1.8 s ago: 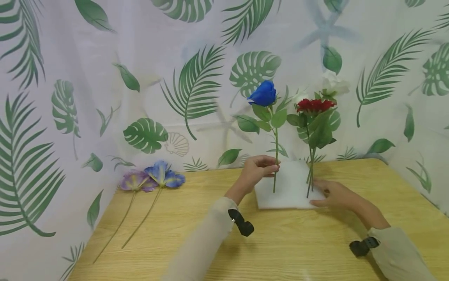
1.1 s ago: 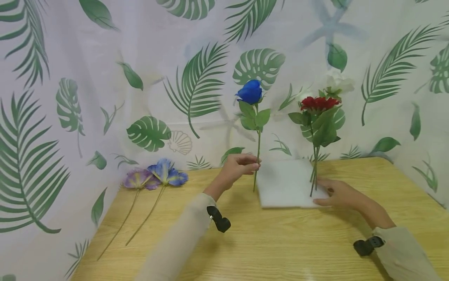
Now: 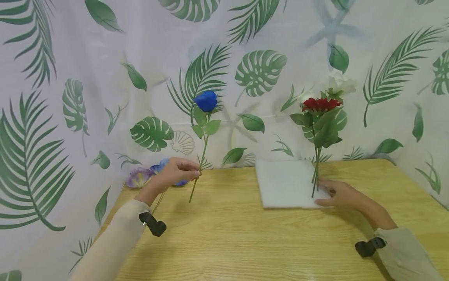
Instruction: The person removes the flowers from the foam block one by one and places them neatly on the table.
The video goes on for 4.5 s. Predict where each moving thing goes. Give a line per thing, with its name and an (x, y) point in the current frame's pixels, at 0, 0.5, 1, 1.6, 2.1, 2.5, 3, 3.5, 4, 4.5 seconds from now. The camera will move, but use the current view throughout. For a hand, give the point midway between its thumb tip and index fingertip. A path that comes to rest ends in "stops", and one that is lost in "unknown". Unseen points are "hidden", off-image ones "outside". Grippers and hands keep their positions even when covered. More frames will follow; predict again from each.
blue rose: (207, 137) (192, 155) (187, 170) (184, 182) (183, 186) (182, 188) (184, 190) stops
left hand: (209, 168) (192, 182) (185, 196) (182, 204) stops

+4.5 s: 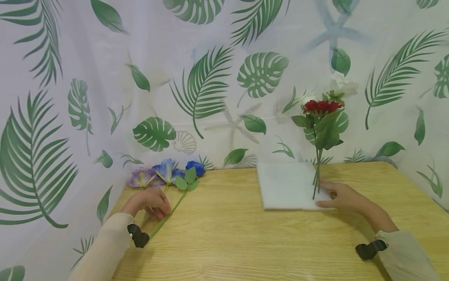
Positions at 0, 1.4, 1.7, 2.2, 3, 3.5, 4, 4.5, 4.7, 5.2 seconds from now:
left hand: (181, 206) (268, 170) (285, 168) (307, 174) (318, 172) (319, 174) (319, 174) (317, 174) stops

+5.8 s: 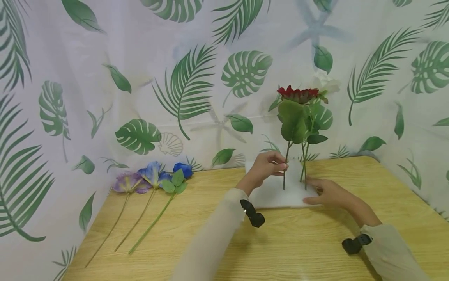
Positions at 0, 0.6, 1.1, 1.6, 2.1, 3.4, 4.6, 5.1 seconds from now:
red flower: (290, 134) (271, 137) (244, 138) (210, 141) (191, 151) (182, 183) (175, 190) (174, 190)
left hand: (289, 162) (265, 162) (239, 162) (213, 167) (196, 176) (192, 202) (189, 205) (190, 206)

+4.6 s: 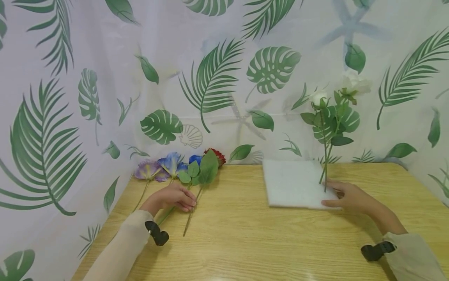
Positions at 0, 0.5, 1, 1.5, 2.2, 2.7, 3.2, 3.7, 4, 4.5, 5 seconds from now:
red flower: (204, 181) (207, 180) (206, 182) (224, 184) stops
left hand: (205, 198) (207, 198) (205, 198) (206, 197) (208, 193) (221, 180) (273, 159) (304, 156) (315, 157) (323, 161) (327, 166)

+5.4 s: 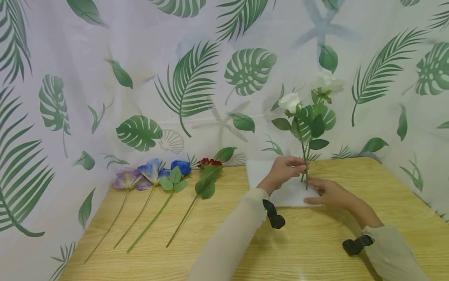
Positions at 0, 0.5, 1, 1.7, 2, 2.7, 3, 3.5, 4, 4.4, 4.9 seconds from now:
small white rose with dark leaves: (302, 140) (298, 141) (295, 139) (283, 133) (284, 134) (266, 135) (256, 137) (235, 145) (228, 161) (226, 174) (221, 186)
left hand: (307, 163) (306, 164) (305, 165) (294, 156) (287, 158) (265, 157) (253, 160) (234, 164) (227, 177) (224, 187) (222, 196)

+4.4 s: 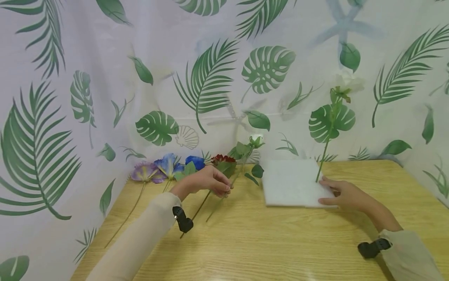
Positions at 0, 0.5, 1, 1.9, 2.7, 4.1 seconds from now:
small white rose with dark leaves: (239, 172) (234, 183) (232, 189) (224, 189) stops
left hand: (237, 184) (235, 193) (233, 198) (226, 196) stops

